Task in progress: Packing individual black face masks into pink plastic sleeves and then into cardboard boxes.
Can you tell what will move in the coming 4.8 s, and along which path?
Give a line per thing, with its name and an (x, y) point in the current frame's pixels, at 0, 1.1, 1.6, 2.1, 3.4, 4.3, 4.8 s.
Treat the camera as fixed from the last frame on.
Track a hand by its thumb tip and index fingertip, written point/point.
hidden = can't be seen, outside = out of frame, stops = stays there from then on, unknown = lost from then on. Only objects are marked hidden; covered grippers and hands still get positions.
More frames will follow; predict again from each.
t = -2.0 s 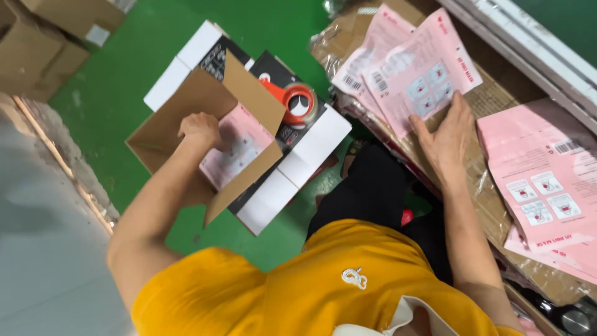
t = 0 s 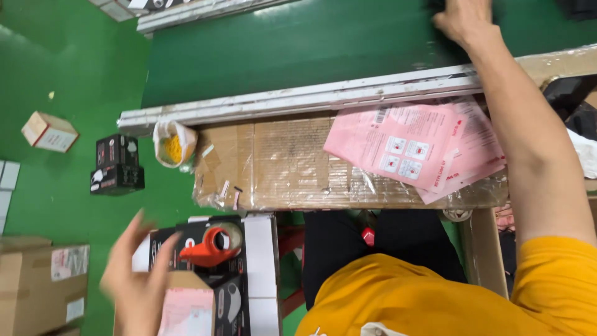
stack of black face masks: (459, 9) (308, 162) (442, 210) (310, 139) (335, 188) (522, 150) (492, 140)
pink plastic mask sleeve: (410, 149) (410, 149) (410, 149) (410, 149) (410, 149) (418, 142) (438, 143)
left hand: (174, 240)/(138, 215) (309, 180)/(280, 151) (282, 220)/(266, 185) (259, 191)/(275, 172) (330, 197)/(330, 184) (458, 151)/(455, 141) (439, 129)/(440, 115)
right hand: (445, 17)/(449, 6) (323, 180)/(316, 156) (348, 165)/(338, 142) (322, 141)/(312, 128) (324, 180)/(325, 134) (496, 162)/(523, 141) (481, 148)/(492, 141)

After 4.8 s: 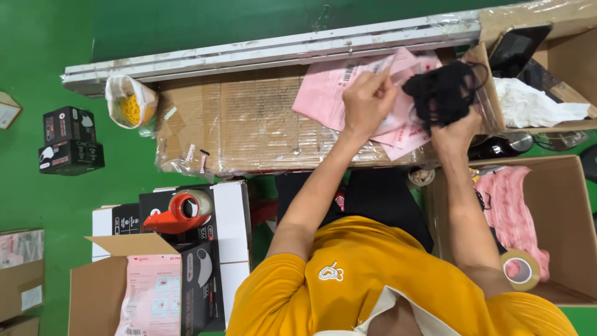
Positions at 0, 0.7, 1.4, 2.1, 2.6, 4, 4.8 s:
stack of black face masks: (443, 93) (397, 114) hidden hidden hidden hidden hidden
pink plastic mask sleeve: (392, 98) (367, 135) (367, 126) (340, 112) (216, 125) (222, 130) (222, 130)
stack of black face masks: hidden outside outside outside outside (285, 112) (302, 92)
left hand: (391, 80)/(391, 65) (380, 145)/(393, 99) (365, 122)/(366, 112) (334, 100)/(332, 94) (183, 100)/(174, 100) (285, 113)/(250, 89) (240, 129)/(253, 113)
right hand: (433, 102)/(443, 95) (402, 138)/(405, 114) (378, 131)/(384, 97) (341, 99)/(351, 97) outside (309, 117)/(306, 92) (323, 71)/(319, 56)

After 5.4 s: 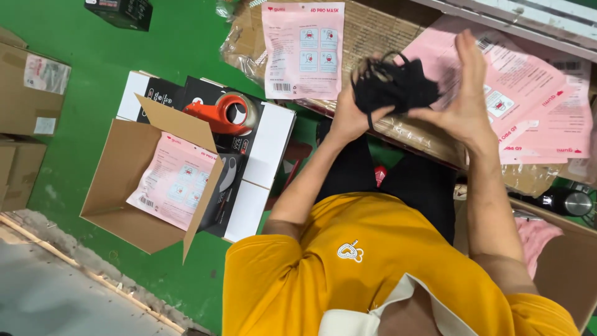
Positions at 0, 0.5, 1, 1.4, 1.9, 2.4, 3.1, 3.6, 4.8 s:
stack of black face masks: (394, 86) (419, 127) outside outside outside (549, 146) hidden hidden hidden
pink plastic mask sleeve: (499, 89) (499, 89) (507, 90) (498, 100) (524, 115) (511, 144) (509, 135) (497, 120) (326, 59)
left hand: (397, 107)/(377, 62) (410, 126)/(435, 97) (546, 128)/(551, 109) (537, 130)/(540, 118) (562, 123)/outside (536, 166)/(589, 99) (525, 133)/(525, 121) (497, 116)/(500, 107) (322, 14)/(306, 7)
right hand: (411, 103)/(453, 44) (408, 120)/(444, 58) outside (572, 150)/outside (569, 128)/outside (532, 157)/(534, 144) (543, 140)/(549, 139) (513, 121)/(520, 121) unknown

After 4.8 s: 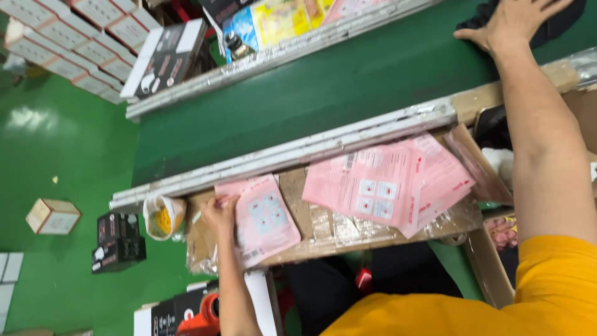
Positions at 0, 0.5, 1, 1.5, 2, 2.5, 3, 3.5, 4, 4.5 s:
stack of black face masks: hidden (343, 149) (349, 211) (353, 211) (456, 222) (340, 194) (352, 205) (490, 149) (498, 178) (467, 178)
pink plastic mask sleeve: (378, 185) (378, 185) (378, 185) (378, 185) (378, 185) (378, 185) (378, 185) (378, 185) (395, 184) (406, 194)
left hand: (236, 196)/(223, 198) (337, 196)/(276, 143) (347, 220)/(305, 189) (335, 247)/(298, 205) (285, 227)/(300, 207) (300, 232)/(321, 196) (339, 221)/(334, 209) (393, 182)/(386, 174) (439, 206)/(430, 195) (419, 186)/(419, 180)

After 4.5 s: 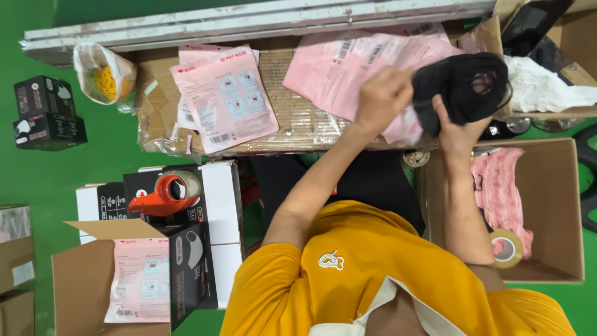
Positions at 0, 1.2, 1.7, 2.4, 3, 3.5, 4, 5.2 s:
stack of black face masks: (460, 89) (400, 88) hidden hidden hidden hidden hidden hidden
pink plastic mask sleeve: (392, 98) (376, 96) (368, 98) (324, 124) (246, 95) (221, 80) (229, 91) (229, 91)
stack of black face masks: hidden outside outside outside outside outside outside (373, 81)
left hand: (409, 89)/(411, 81) (375, 107)/(372, 75) (361, 95)/(359, 76) (296, 103)/(302, 96) (285, 96)/(268, 80) (295, 63)/(272, 42) (310, 60)/(280, 29) (367, 92)/(359, 69)
right hand: (440, 100)/(458, 82) (395, 111)/(387, 94) (384, 102)/(377, 87) (346, 112)/(362, 110) (287, 73)/(280, 53) outside outside (382, 89)/(393, 67)

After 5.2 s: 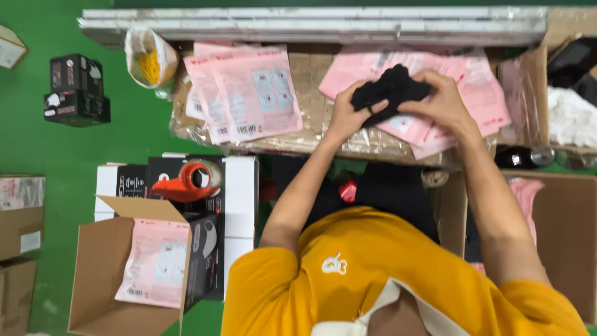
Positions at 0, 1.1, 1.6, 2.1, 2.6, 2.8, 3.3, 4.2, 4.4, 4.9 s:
stack of black face masks: (392, 93) (403, 85) (434, 102) (453, 134) (544, 96) (522, 98) (492, 105) (456, 113) (447, 114) hidden
pink plastic mask sleeve: (420, 98) (420, 98) (420, 98) (420, 98) (402, 91) (407, 92) (401, 84) (418, 125) (410, 140) (378, 131)
left hand: (386, 105)/(380, 81) (326, 83)/(376, 77) (421, 117)/(419, 84) (431, 133)/(459, 123) (442, 115)/(438, 98) (437, 124)/(436, 119) (433, 113)/(430, 109) (453, 139)/(443, 106) (422, 154)/(429, 107) (381, 130)/(379, 120)
right hand: (400, 103)/(414, 83) (427, 77)/(426, 62) (432, 117)/(443, 94) (445, 114)/(449, 76) (508, 112)/(547, 82) (491, 121)/(529, 93) (466, 130)/(491, 98) (452, 141)/(448, 134) (439, 144)/(430, 125) (393, 136)/(398, 122)

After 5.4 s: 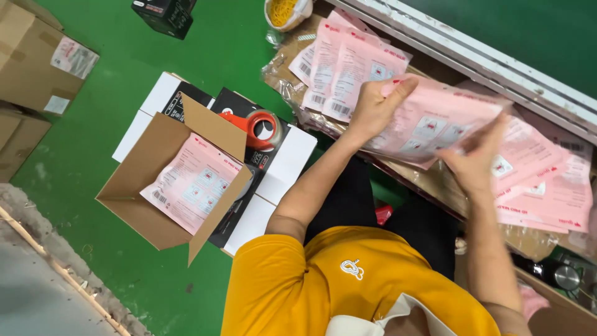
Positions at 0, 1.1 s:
pink plastic mask sleeve: (326, 65) (400, 127)
pink plastic mask sleeve: (362, 75) (403, 115)
pink plastic mask sleeve: (434, 121) (397, 96)
left hand: (416, 91)/(418, 101) (381, 166)/(338, 113)
right hand: (434, 143)/(494, 102) (352, 114)/(342, 88)

